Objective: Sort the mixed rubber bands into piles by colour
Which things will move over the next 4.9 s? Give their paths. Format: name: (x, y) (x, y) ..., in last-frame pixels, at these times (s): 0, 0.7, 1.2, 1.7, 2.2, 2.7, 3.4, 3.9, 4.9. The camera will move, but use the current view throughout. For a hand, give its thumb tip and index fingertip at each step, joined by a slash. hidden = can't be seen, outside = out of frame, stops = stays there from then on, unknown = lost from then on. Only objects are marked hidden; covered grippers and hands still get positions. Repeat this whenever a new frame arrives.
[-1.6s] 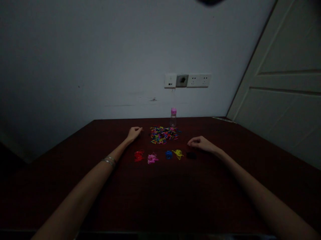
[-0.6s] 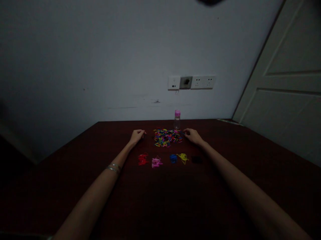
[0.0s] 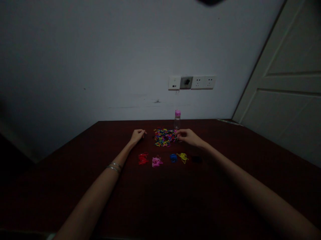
yellow rubber band: hidden hidden (155, 141) (156, 142) (157, 140) (181, 153) hidden hidden hidden
left hand: (145, 131)/(146, 134) (145, 131)/(146, 134) (154, 141)/(153, 142) (155, 144)/(155, 144) (157, 141)/(158, 142) (179, 154)/(180, 154) (155, 131)/(156, 134) (150, 130)/(151, 134) (150, 130)/(151, 134)
right hand: (178, 138)/(175, 136) (185, 141)/(183, 141) (189, 143)/(185, 142) (188, 144)/(185, 142) (188, 144)/(185, 142) (189, 144)/(185, 142) (189, 144)/(185, 143) (184, 141)/(180, 138) (184, 138)/(180, 136)

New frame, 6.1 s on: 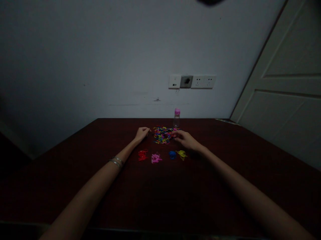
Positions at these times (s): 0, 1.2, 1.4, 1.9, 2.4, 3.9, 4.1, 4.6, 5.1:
yellow rubber band: hidden hidden hidden (157, 140) (164, 141) hidden hidden hidden hidden
left hand: (150, 129)/(151, 132) (152, 142)/(153, 142) (152, 143)/(154, 142) (155, 142)/(155, 143) (162, 142)/(163, 142) (142, 126)/(144, 130) stops
right hand: (176, 139)/(171, 135) (187, 139)/(184, 137) (187, 139)/(184, 137) (187, 140)/(184, 138) (187, 139)/(184, 138) (184, 137)/(182, 136) (182, 138)/(181, 137) (184, 134)/(183, 135) (182, 133)/(182, 135)

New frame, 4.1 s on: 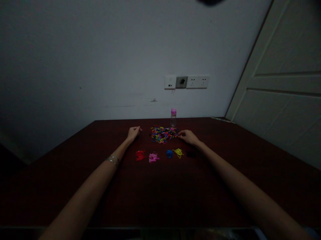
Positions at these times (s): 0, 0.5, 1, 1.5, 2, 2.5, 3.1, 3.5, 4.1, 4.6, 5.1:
red rubber band: hidden (179, 134) (178, 133) (175, 130) (170, 133) (172, 133) (167, 136) (143, 154) hidden hidden hidden
left hand: (140, 127)/(141, 131) (140, 127)/(142, 131) (140, 127)/(142, 131) (153, 130)/(152, 130) (172, 136)/(170, 138) (169, 136)/(168, 139) (153, 129)/(153, 131) (151, 130)/(151, 133) (152, 132)/(152, 134) (153, 137)/(153, 138) (152, 142)/(152, 142)
right hand: (179, 137)/(178, 136) (181, 134)/(180, 134) (179, 133)/(179, 134) (175, 131)/(175, 132) (171, 133)/(170, 133) (174, 132)/(173, 133) (167, 137)/(167, 138) (146, 153)/(145, 153) (173, 133)/(173, 136) (182, 135)/(181, 136) (181, 136)/(181, 138)

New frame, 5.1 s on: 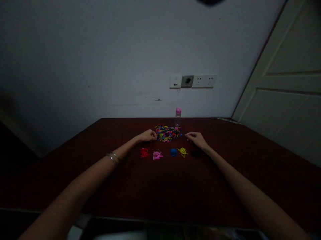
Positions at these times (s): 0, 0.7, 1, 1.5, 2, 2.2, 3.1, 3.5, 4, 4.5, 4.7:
blue rubber band: (157, 139) (171, 147) (173, 148) hidden hidden hidden hidden hidden hidden hidden hidden
black rubber band: hidden hidden hidden hidden (180, 136) (180, 136) (183, 135) (178, 137) (192, 142) (195, 151) hidden
yellow rubber band: hidden hidden hidden hidden hidden hidden hidden (177, 138) (179, 143) (185, 151) hidden
left hand: (156, 140)/(156, 141) (169, 147)/(170, 148) (171, 147)/(172, 147) (153, 129)/(152, 133) (153, 130)/(153, 134) (153, 130)/(152, 134) (161, 131)/(160, 131) (176, 140)/(178, 138) (179, 144)/(178, 145) (186, 151)/(187, 148) (184, 146)/(184, 144)
right hand: (186, 135)/(185, 137) (185, 135)/(185, 138) (185, 135)/(185, 138) (185, 137)/(185, 139) (181, 137)/(180, 137) (181, 137)/(181, 137) (185, 135)/(185, 136) (180, 138)/(179, 139) (193, 141)/(192, 143) (199, 151)/(197, 151) (196, 145)/(194, 146)

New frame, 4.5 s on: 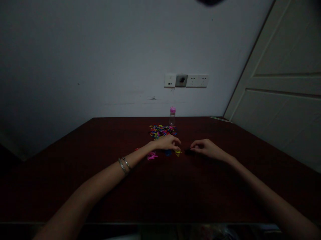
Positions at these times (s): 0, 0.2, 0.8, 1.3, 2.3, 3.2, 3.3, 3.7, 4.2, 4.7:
red rubber band: hidden hidden (157, 141) (155, 143) (141, 147) hidden hidden hidden hidden hidden
left hand: (180, 150)/(181, 147) (178, 145)/(179, 143) (156, 141)/(157, 141) (154, 145)/(155, 145) (143, 129)/(142, 133) (138, 125)/(140, 129) stops
right hand: (192, 149)/(191, 150) (190, 144)/(188, 145) (183, 135)/(182, 135) (184, 136)/(183, 136) (185, 136)/(183, 136) (181, 135)/(179, 134) (179, 134)/(177, 133) stops

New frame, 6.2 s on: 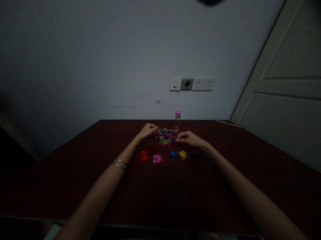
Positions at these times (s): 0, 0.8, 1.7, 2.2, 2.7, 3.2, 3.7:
yellow rubber band: hidden (160, 142) (167, 141) (182, 152) hidden hidden hidden
red rubber band: hidden hidden hidden hidden (184, 138) (183, 137) (148, 152)
left hand: (158, 128)/(158, 132) (158, 142)/(159, 143) (165, 140)/(167, 141) (180, 152)/(182, 153) (170, 136)/(171, 137) (155, 129)/(156, 131) (156, 134)/(157, 135)
right hand: (177, 141)/(177, 142) (183, 140)/(182, 141) (173, 139)/(171, 139) (184, 136)/(182, 135) (186, 140)/(183, 138) (185, 138)/(182, 137) (152, 154)/(148, 154)

